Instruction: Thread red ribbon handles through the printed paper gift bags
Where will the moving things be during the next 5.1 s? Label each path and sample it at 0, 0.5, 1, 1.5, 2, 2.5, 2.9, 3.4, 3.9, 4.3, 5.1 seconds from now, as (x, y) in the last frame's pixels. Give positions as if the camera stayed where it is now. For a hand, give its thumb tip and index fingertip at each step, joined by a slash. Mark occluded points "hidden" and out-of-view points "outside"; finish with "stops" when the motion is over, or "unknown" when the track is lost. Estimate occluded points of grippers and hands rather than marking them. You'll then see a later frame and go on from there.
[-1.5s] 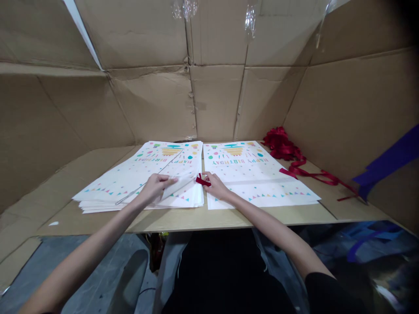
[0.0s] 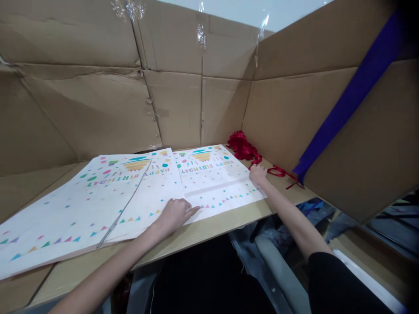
single red ribbon: (270, 170) (241, 165) (221, 157) (171, 158) (170, 158) (191, 176) (213, 174) (212, 178) (217, 176) (220, 175) (226, 173)
bundle of red ribbons: (242, 147) (242, 147) (242, 147) (242, 147) (242, 147) (242, 147) (242, 147) (245, 148) (240, 138) (246, 99) (202, 110)
left hand: (198, 207)/(191, 214) (211, 164)/(216, 172) (192, 152)/(194, 149) (127, 143)/(130, 139) (46, 150)/(56, 147) (135, 135)/(137, 133) (201, 188)/(208, 185) (204, 196)/(210, 189) (200, 193)/(207, 186) (201, 186)/(205, 179) (214, 99)/(200, 86)
right hand: (253, 171)/(255, 167) (217, 161)/(218, 162) (205, 173)/(203, 175) (233, 175)/(234, 177) (265, 159)/(264, 160) (246, 160)/(247, 158) (229, 148)/(229, 146) (227, 144)/(229, 145) (237, 113)/(237, 112) (260, 29)/(265, 18) (208, 45)/(211, 30)

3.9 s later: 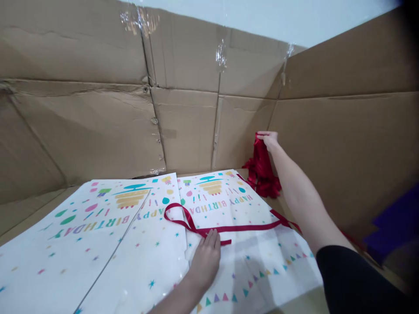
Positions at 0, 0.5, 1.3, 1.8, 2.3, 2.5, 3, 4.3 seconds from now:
single red ribbon: (236, 229) (240, 227) (174, 229) stops
bundle of red ribbons: (262, 166) (281, 126) (227, 152) (244, 171) (259, 109) (257, 93) (223, 214) (219, 247)
left hand: (210, 249)/(219, 235) (212, 242)/(218, 228) (245, 132)/(222, 110) (248, 157)/(244, 153) unknown
right hand: (257, 136)/(257, 134) (317, 33)/(329, 15) (257, 43)/(269, 10) (270, 114)/(279, 104) (270, 95)/(280, 88) (266, 97)/(274, 91) (229, 222)/(231, 219) (227, 252)/(223, 238)

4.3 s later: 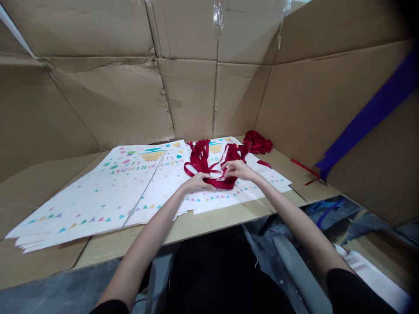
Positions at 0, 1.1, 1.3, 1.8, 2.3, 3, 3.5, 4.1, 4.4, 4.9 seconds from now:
left hand: (214, 189)/(213, 186) (216, 186)/(216, 182) (215, 185)/(214, 181) (214, 180)/(210, 179) (206, 175)/(205, 175) (210, 191)/(213, 190) (210, 193)/(213, 193) (212, 186)/(212, 185) (208, 186)/(210, 183) (206, 194)/(210, 192)
right hand: (224, 177)/(221, 171) (218, 183)/(218, 185) (224, 178)/(224, 180) (235, 167)/(234, 169) (229, 178)/(222, 165) (215, 186)/(211, 189) (215, 185)/(213, 186) (217, 183)/(210, 184) (214, 184)/(212, 187) (215, 182)/(215, 182)

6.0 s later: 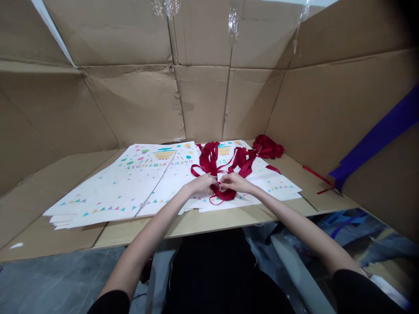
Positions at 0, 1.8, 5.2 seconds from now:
single red ribbon: (193, 169) (193, 169) (219, 179)
bundle of red ribbons: (225, 174) (229, 171) (299, 171)
left hand: (212, 191)/(219, 192) (222, 187)/(222, 182) (193, 190)/(191, 187)

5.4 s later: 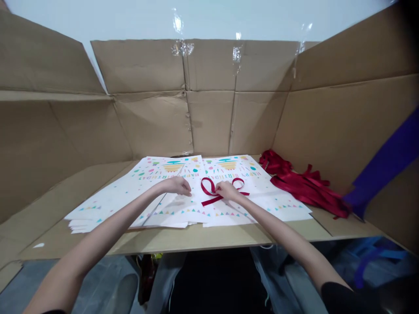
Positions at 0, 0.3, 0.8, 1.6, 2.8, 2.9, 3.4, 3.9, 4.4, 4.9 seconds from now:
single red ribbon: (216, 191) (214, 188) (198, 156) (227, 176) (206, 205) stops
long metal threading rod: (159, 202) (159, 202) (159, 202) (159, 202) (225, 176) (231, 174) (239, 192) (240, 194) (242, 198) (242, 193)
left hand: (193, 197)/(190, 195) (209, 172)/(211, 176) (167, 147)/(167, 145) (167, 155)/(164, 152) (190, 167)/(196, 167) (189, 169)/(193, 171) (190, 174)/(188, 179) (195, 172)/(194, 178) (193, 175)/(190, 166) (195, 180)/(198, 175)
right hand: (218, 191)/(216, 194) (210, 179)/(209, 172) (254, 168)/(251, 164) (291, 151)/(292, 155) unknown

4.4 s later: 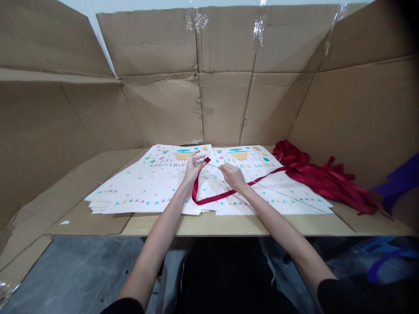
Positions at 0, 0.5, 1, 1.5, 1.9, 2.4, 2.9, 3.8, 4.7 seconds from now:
birthday-print gift bag: (167, 176) (167, 176) (167, 176) (167, 176) (167, 176) (167, 176) (167, 176) (158, 176) (158, 176)
single red ribbon: (224, 194) (222, 195) (222, 195) (224, 195) (225, 194) (226, 194) (230, 192) (254, 168) (221, 181)
long metal threading rod: (265, 188) (265, 182) (268, 183) (271, 187) (268, 196) (269, 195) (273, 183) (299, 174) hidden
left hand: (207, 163)/(204, 154) (208, 169)/(212, 164) (209, 167)/(206, 174) (214, 171)/(212, 176) (216, 170)/(214, 171) (217, 168)/(216, 167) (220, 169)/(220, 169) (202, 191)/(205, 182) (202, 183)/(205, 182)
right hand: (220, 167)/(219, 171) (222, 169)/(221, 172) (223, 169)/(221, 174) (223, 169)/(224, 176) (219, 171)/(223, 176) (219, 169)/(220, 172) (222, 168)/(222, 171) (224, 148)/(226, 150) (202, 176)/(202, 177)

